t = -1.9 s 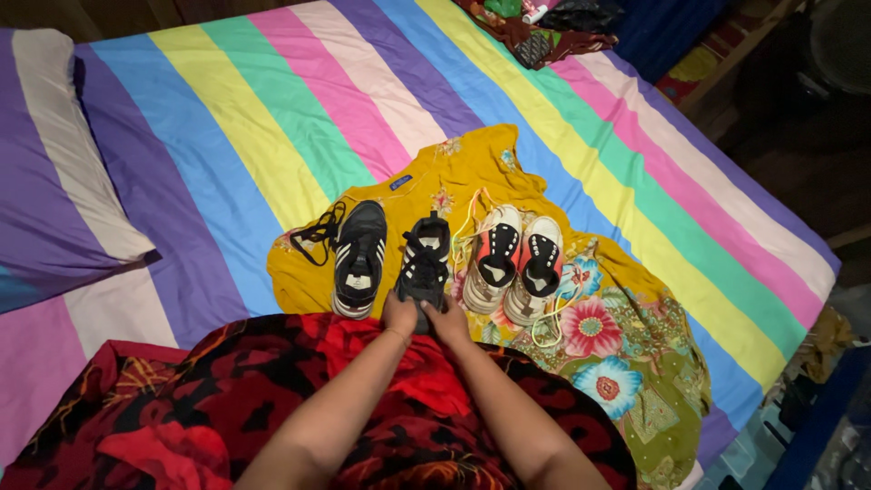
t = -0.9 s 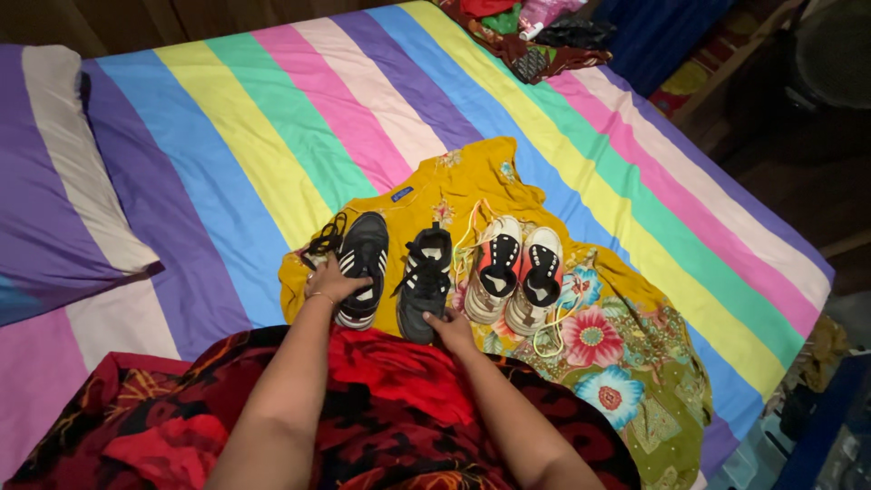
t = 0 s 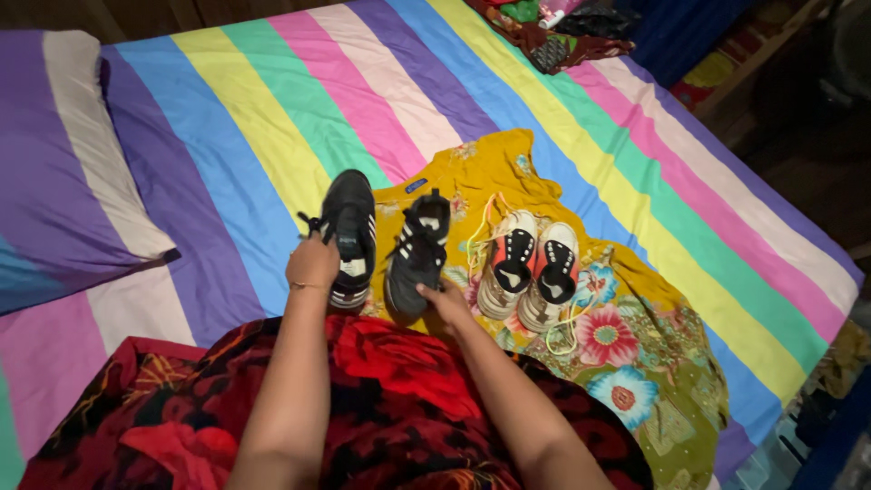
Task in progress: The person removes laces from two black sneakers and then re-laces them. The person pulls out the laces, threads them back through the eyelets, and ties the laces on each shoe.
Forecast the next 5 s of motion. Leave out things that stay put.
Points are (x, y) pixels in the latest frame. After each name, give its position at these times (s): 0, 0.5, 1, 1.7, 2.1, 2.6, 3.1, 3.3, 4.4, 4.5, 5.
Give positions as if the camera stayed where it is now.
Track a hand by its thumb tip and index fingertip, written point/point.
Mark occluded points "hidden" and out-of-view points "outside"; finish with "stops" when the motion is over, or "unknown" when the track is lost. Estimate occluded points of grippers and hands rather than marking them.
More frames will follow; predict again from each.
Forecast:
black sneaker with white stripes and tied laces: (418, 256) (363, 247) stops
unlaced black sneaker with white stripes: (348, 238) (316, 236) (412, 266) (431, 307) (425, 269) stops
loose black shoelace: (312, 227) (265, 248) (314, 240) (322, 244) (311, 243) (423, 290) (355, 250) (335, 262) (314, 276) stops
left hand: (333, 239)/(318, 237) (297, 231)/(285, 235) (377, 265)/(384, 245) (399, 260)/(399, 245) (370, 228)/(367, 221) (445, 295)/(446, 288) (309, 217)/(313, 214) (272, 215)/(273, 212) (420, 260)/(412, 266) (427, 272)/(434, 285) (427, 279)/(429, 284)
right hand: (420, 288)/(421, 281) (364, 275)/(371, 275) (484, 234)/(479, 235) (459, 302)/(452, 293) (442, 291)/(443, 282) (418, 309)/(416, 290) (440, 305)/(451, 302) (467, 303)/(469, 294) (466, 286)/(454, 289) (438, 295)/(431, 298) (435, 293)/(441, 288)

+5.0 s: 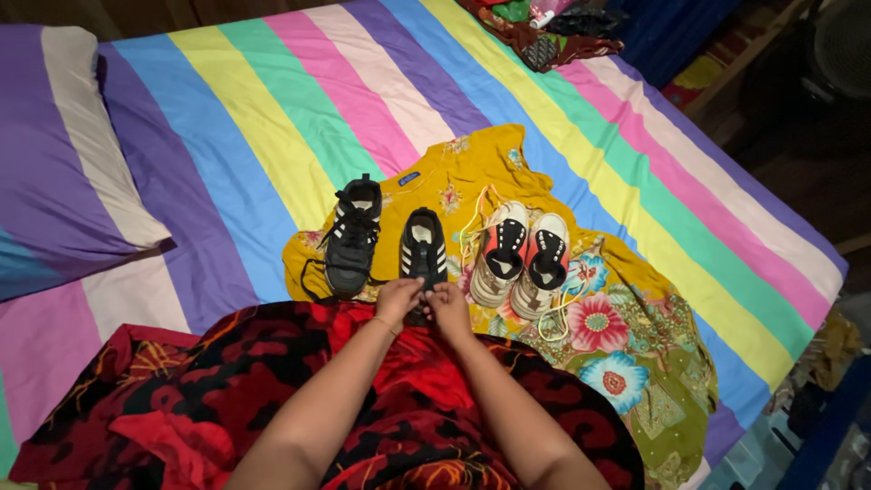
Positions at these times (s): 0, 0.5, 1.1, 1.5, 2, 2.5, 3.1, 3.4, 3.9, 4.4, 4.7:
loose black shoelace: (310, 280) (308, 281) (309, 284) (308, 285) (309, 284) (309, 283) (312, 283) (453, 288) (483, 280) (469, 266) (475, 272)
left hand: (420, 280)/(421, 285) (424, 279)/(426, 275) (420, 287)/(421, 285) (420, 290)/(418, 284) (431, 288)/(429, 284) (435, 288)/(431, 283) (434, 291)/(431, 280) (436, 294)/(430, 283) (439, 315)/(436, 286) (445, 320)/(422, 283) (441, 323)/(416, 286)
right hand: (427, 294)/(433, 288) (418, 307)/(424, 303) (437, 291)/(443, 284) (436, 296)/(439, 284) (439, 293)/(440, 282) (434, 288)/(440, 288) (447, 283)/(448, 284) (467, 287)/(469, 285) (549, 272)/(553, 273) (516, 244)/(518, 236) (583, 228)/(591, 222)

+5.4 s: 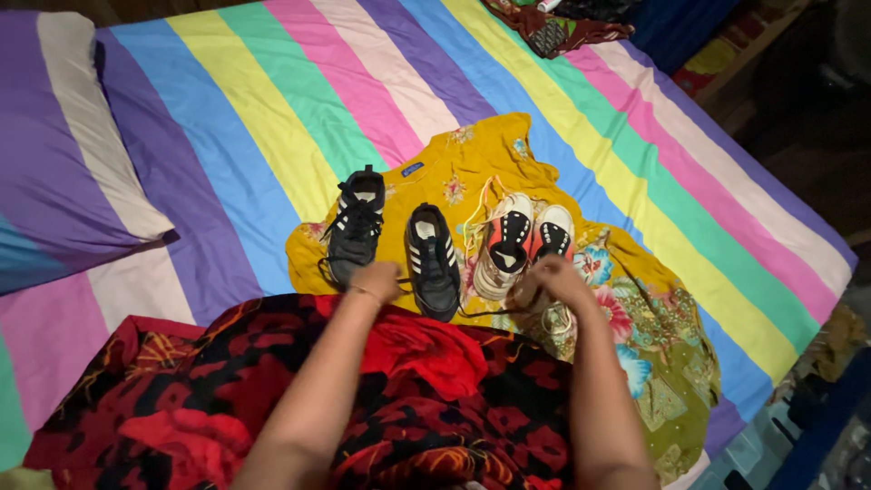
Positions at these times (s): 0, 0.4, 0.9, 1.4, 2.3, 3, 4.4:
loose black shoelace: (465, 313) (465, 308) (460, 306) (418, 288) (488, 310) (499, 310) (501, 313)
left hand: (398, 290)/(400, 269) (382, 262)/(389, 256) (408, 265)/(407, 267) (416, 263)/(414, 255) (434, 296)/(405, 266) (421, 284)/(413, 274) (419, 277)/(414, 274)
right hand: (536, 273)/(537, 273) (514, 322)/(525, 320) (446, 281)/(450, 277) (438, 269)/(435, 252) (434, 272)/(436, 266) (430, 275)/(429, 272) (421, 268)/(426, 273)

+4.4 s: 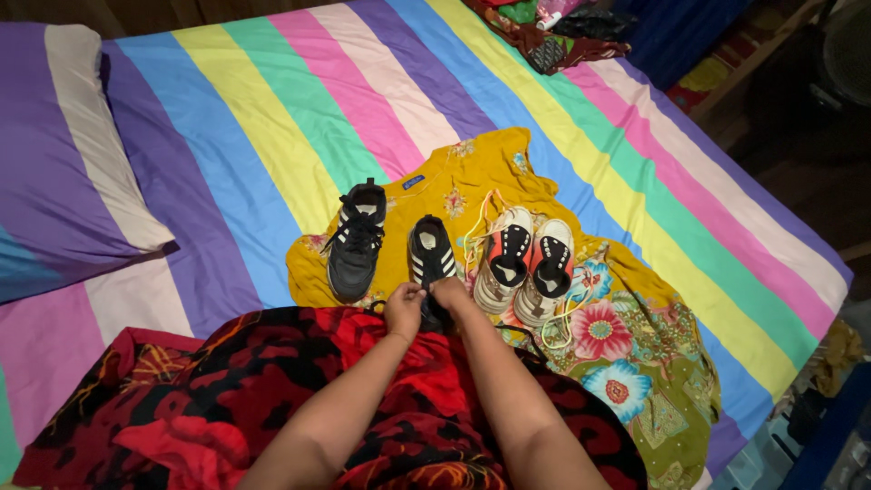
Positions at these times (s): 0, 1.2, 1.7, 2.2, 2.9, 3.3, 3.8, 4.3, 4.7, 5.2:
loose black shoelace: (506, 328) (510, 330) (509, 332) (508, 328) (509, 330) (396, 264) (311, 254) (382, 288) (406, 287) (396, 284)
left hand: (424, 292)/(419, 288) (424, 286)/(417, 279) (417, 283)/(416, 274) (417, 285)/(417, 274) (417, 284)/(413, 287) (368, 242)/(367, 246) (136, 238)/(140, 232) (342, 236)/(330, 226) (415, 284)/(407, 283) (382, 247)/(372, 246)
right hand: (426, 283)/(431, 288) (424, 287)/(428, 294) (423, 283)/(419, 283) (422, 283)/(421, 284) (429, 282)/(427, 277) (436, 274)/(433, 277) (436, 276)/(428, 273) (424, 285)/(424, 275) (429, 291)/(430, 270) (453, 282)/(453, 275)

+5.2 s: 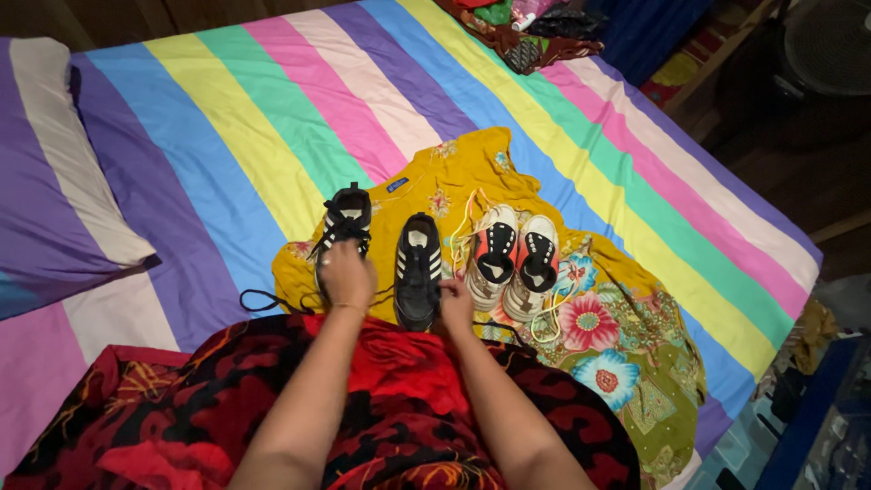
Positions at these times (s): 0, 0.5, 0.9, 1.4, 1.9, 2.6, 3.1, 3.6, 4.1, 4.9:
loose black shoelace: (382, 291) (380, 280) (381, 277) (442, 300) (450, 284) (432, 285) (428, 287) (441, 283) (383, 295) (377, 292)
left hand: (367, 255)/(357, 254) (405, 275)/(403, 277) (397, 272)/(403, 275) (391, 264)/(399, 273) (374, 256)/(393, 266) (221, 232)/(226, 232) (365, 198)/(356, 174) (414, 254)/(387, 232) (429, 312)/(424, 282) (426, 308)/(412, 276)
right hand: (440, 286)/(439, 280) (435, 297)/(445, 306) (436, 302)/(443, 311) (449, 323)/(460, 320) (560, 282)/(563, 283) (634, 290)/(628, 275) (572, 255)/(563, 253) (442, 273)/(446, 271) (434, 288)/(443, 288) (460, 279)/(457, 282)

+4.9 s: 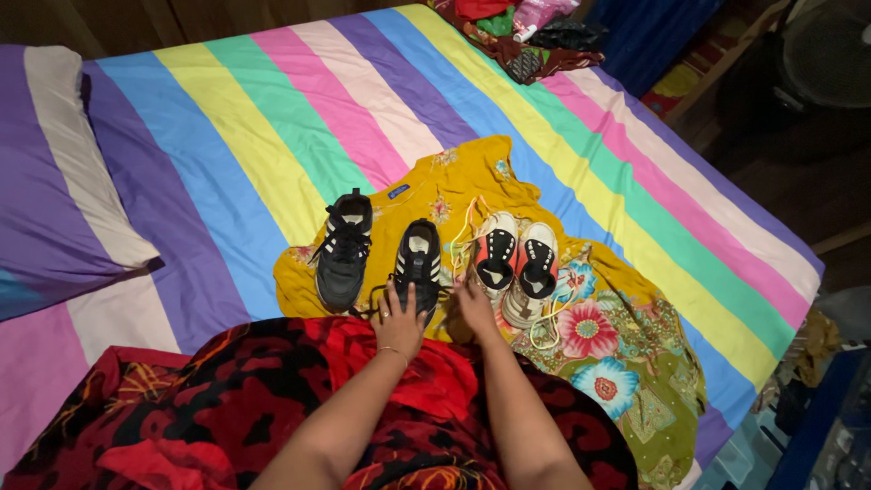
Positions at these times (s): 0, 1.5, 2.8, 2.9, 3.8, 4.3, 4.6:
loose black shoelace: (377, 297) (411, 291) (381, 280) (383, 278) (405, 290) (396, 289) (406, 284)
left hand: (425, 313)/(412, 281) (409, 291)/(401, 277) (315, 238)/(319, 238) (295, 232)/(300, 233) (406, 287)/(402, 285) stops
right hand: (460, 284)/(456, 287) (417, 290)/(418, 289) (409, 303)/(440, 276) (410, 304)/(446, 279) (412, 309)/(428, 279) (411, 305)/(427, 276) (407, 285)/(415, 284)

